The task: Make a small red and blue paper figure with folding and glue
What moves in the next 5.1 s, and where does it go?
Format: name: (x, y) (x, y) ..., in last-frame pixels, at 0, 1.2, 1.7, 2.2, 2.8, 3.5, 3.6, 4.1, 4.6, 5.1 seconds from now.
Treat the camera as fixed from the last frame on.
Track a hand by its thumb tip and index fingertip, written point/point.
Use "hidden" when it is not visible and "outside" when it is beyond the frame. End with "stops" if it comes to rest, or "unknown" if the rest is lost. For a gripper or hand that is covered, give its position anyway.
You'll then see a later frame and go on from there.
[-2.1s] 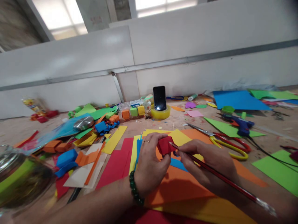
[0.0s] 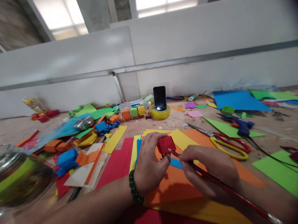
red and black pencil: (224, 187) (225, 180) (224, 183) (226, 179) (226, 184) (228, 187) (227, 186) (229, 180) (231, 188) (227, 180)
right hand: (186, 161)/(181, 166) (185, 155)/(182, 158) (184, 158)/(180, 161) (185, 154)/(183, 157) (184, 158)/(179, 160) (185, 160)/(181, 162) (184, 160)/(180, 162) (186, 155)/(182, 159) (187, 162)/(182, 165) (188, 156)/(184, 159)

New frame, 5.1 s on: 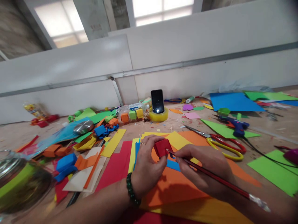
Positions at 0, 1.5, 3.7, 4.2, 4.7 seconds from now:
small red paper box: (163, 148) (119, 122) (125, 120) stops
red and black pencil: (217, 179) (184, 144) hidden hidden hidden
left hand: (162, 154)/(164, 141) (119, 125)/(119, 118) (124, 132)/(125, 128) (122, 132)/(123, 126) (121, 132)/(123, 126)
right hand: (182, 157)/(179, 160) (187, 141)/(176, 133) (128, 123)/(124, 115) (128, 124)/(125, 120) (128, 121)/(129, 117)

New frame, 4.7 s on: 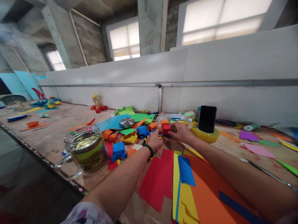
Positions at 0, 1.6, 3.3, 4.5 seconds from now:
left hand: (160, 140)/(163, 134) (164, 137)/(164, 126) (162, 134)/(162, 130) (165, 133)/(161, 131)
right hand: (169, 131)/(170, 127) (167, 130)/(167, 128) (170, 128)/(170, 125) (163, 126)/(168, 124)

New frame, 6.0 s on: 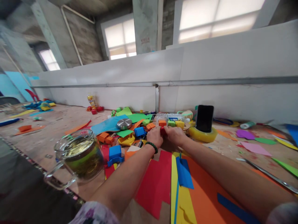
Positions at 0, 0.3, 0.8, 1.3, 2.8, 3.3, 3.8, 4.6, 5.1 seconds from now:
right hand: (164, 136)/(165, 130) (165, 135)/(166, 130) (167, 134)/(168, 128) (166, 133)/(167, 129) (162, 133)/(162, 128) (160, 133)/(161, 128) (162, 128)/(163, 124) (163, 130)/(163, 126) (163, 132)/(163, 127)

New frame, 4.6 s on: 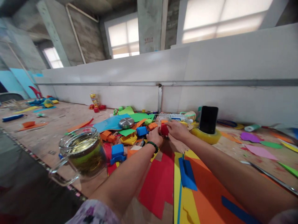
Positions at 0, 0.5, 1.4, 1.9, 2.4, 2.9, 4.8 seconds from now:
right hand: (165, 130)/(166, 126) (165, 132)/(166, 127) (167, 133)/(167, 128) (165, 135)/(166, 130) (166, 134)/(167, 128) (166, 134)/(167, 128) (174, 136)/(168, 123)

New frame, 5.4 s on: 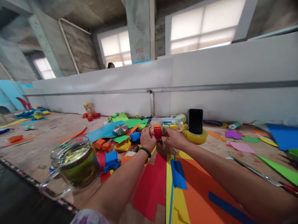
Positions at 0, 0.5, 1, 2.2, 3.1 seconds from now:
left hand: (151, 135)/(151, 126) (147, 124)/(148, 117) (160, 140)/(159, 129) (158, 138)/(158, 132) (156, 138)/(158, 132)
right hand: (164, 137)/(161, 128) (217, 175)/(197, 162) (261, 184)/(242, 166) (260, 193)/(238, 169) (255, 195)/(234, 172)

